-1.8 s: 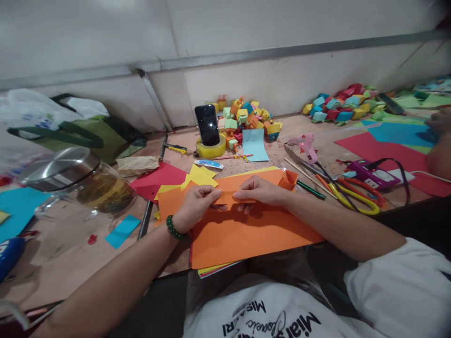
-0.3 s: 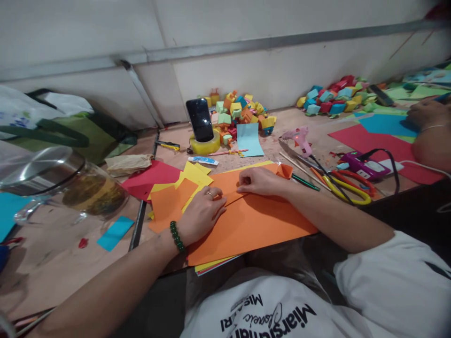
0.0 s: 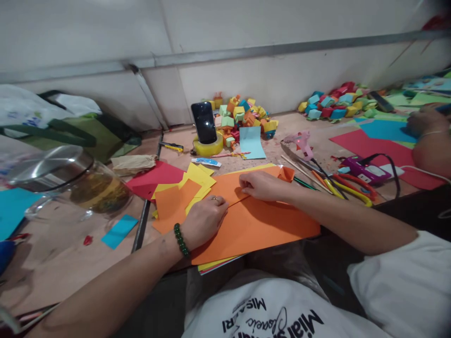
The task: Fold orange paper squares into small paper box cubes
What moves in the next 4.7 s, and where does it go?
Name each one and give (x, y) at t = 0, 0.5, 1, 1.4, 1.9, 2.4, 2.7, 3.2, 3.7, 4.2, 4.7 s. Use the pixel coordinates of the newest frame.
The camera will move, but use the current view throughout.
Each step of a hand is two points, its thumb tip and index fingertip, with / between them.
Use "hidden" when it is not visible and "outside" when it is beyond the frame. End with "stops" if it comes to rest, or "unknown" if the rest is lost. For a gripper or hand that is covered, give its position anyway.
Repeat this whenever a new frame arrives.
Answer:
right hand: (246, 188)/(244, 189) (229, 195)/(243, 192) (248, 181)/(256, 184) (219, 202)/(234, 200) (239, 192)/(250, 189) (252, 194)/(260, 191) (224, 198)/(234, 198) (236, 193)/(244, 191) (247, 197)/(255, 193) (258, 191)/(261, 192) (252, 187)/(259, 187)

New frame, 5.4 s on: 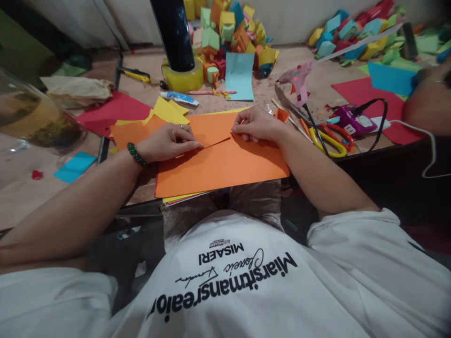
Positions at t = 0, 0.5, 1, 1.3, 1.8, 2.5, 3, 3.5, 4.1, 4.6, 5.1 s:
creased orange paper square: (214, 135) (213, 136) (213, 136) (212, 136) (212, 140) (212, 138) (196, 100) (200, 103) (189, 111) (193, 111) (194, 114)
left hand: (201, 147)/(195, 154) (200, 147)/(195, 154) (201, 147)/(194, 153) (202, 153)/(200, 153) (206, 151)/(210, 143) (209, 151)/(206, 146) (197, 106)/(203, 121) (202, 113)/(208, 115) (194, 117)/(196, 110) (191, 111)/(195, 107) unknown
right hand: (230, 132)/(235, 129) (229, 131)/(236, 130) (229, 131)/(237, 131) (226, 128)/(237, 133) (219, 143)/(222, 137) (220, 138)/(220, 139) (196, 88)/(201, 91) (204, 111)/(195, 89) (195, 128)/(194, 101) (204, 103)/(203, 92) (201, 113)/(206, 114)

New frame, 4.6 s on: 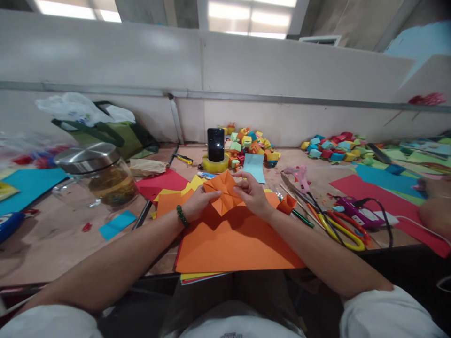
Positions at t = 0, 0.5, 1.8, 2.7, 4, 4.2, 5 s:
creased orange paper square: (224, 192) (225, 193) (229, 199) (231, 199) (225, 211) stops
right hand: (233, 187)/(233, 180) (229, 193)/(233, 194) (231, 197)/(232, 191) (238, 199)/(231, 187) (231, 206)/(230, 201) (232, 205)/(231, 202) (230, 205)/(230, 205)

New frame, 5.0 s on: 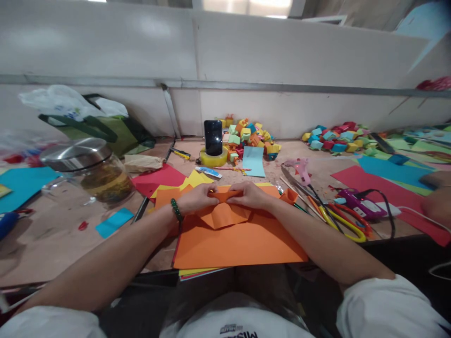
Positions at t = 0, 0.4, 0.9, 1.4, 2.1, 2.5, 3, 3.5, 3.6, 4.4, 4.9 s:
creased orange paper square: (223, 206) (224, 206) (224, 207) (223, 209) (223, 206) (225, 207) (227, 203) (227, 202) (227, 202) (230, 193) (230, 193)
left hand: (219, 202)/(217, 197) (220, 200)/(217, 199) (219, 201)/(214, 202) (219, 201)/(217, 201) (217, 195)/(218, 196) (220, 201)/(222, 197) (226, 200)/(222, 198) (228, 199)/(226, 196) (228, 198)/(226, 189) (230, 200)/(232, 182) (221, 195)/(230, 184)
right hand: (229, 200)/(229, 200) (230, 200)/(226, 199) (235, 195)/(234, 194) (233, 200)/(232, 198) (238, 195)/(230, 197) (238, 193)/(225, 178) (229, 199)/(222, 182) (230, 195)/(230, 194) (231, 193)/(234, 195) (236, 191)/(233, 187) (237, 191)/(231, 185)

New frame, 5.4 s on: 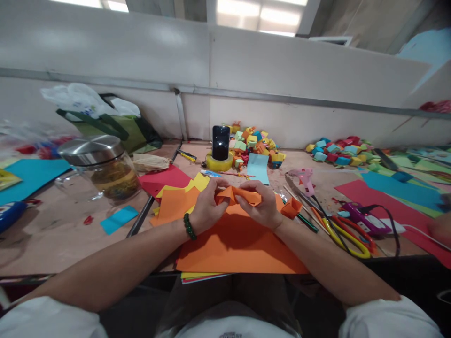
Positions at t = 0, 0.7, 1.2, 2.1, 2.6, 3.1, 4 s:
left hand: (225, 198)/(228, 188) (220, 194)/(219, 194) (224, 199)/(226, 207) (224, 206)/(232, 200) (222, 205)/(234, 197) (218, 202)/(228, 192) (226, 202)/(233, 192)
right hand: (238, 196)/(240, 190) (245, 205)/(239, 190) (252, 195)/(251, 196) (244, 210)/(238, 207) (238, 206)/(237, 206) (234, 213)/(240, 188) (239, 197)/(236, 193)

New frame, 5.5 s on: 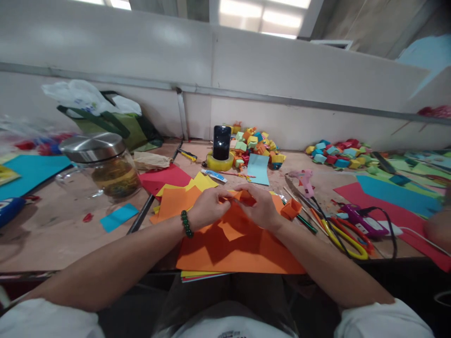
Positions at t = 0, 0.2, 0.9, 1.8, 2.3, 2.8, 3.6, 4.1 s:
creased orange paper square: (235, 208) (235, 209) (235, 213) (234, 205) (233, 197) (233, 199) (229, 207) (230, 211)
left hand: (227, 202)/(236, 204) (226, 204)/(232, 208) (229, 204)/(232, 208) (228, 200)/(228, 197) (220, 195)/(225, 193) (223, 197)/(225, 197) (221, 200)/(223, 200) (222, 202)/(222, 204)
right hand: (237, 198)/(234, 191) (236, 200)/(233, 196) (236, 197)/(236, 201) (233, 197)/(233, 192) (237, 194)/(238, 194) (238, 193)/(237, 195) (237, 197)/(235, 199) (235, 198)/(233, 200)

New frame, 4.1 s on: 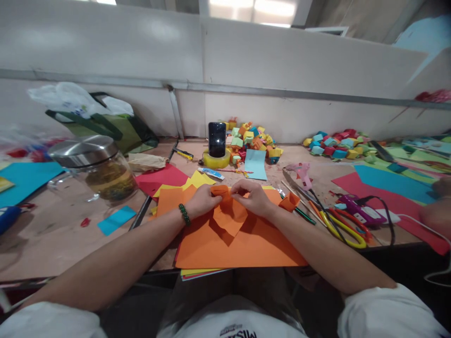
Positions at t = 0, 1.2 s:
creased orange paper square: (228, 208) (228, 193)
right hand: (232, 195)/(230, 197) (239, 189)/(236, 183)

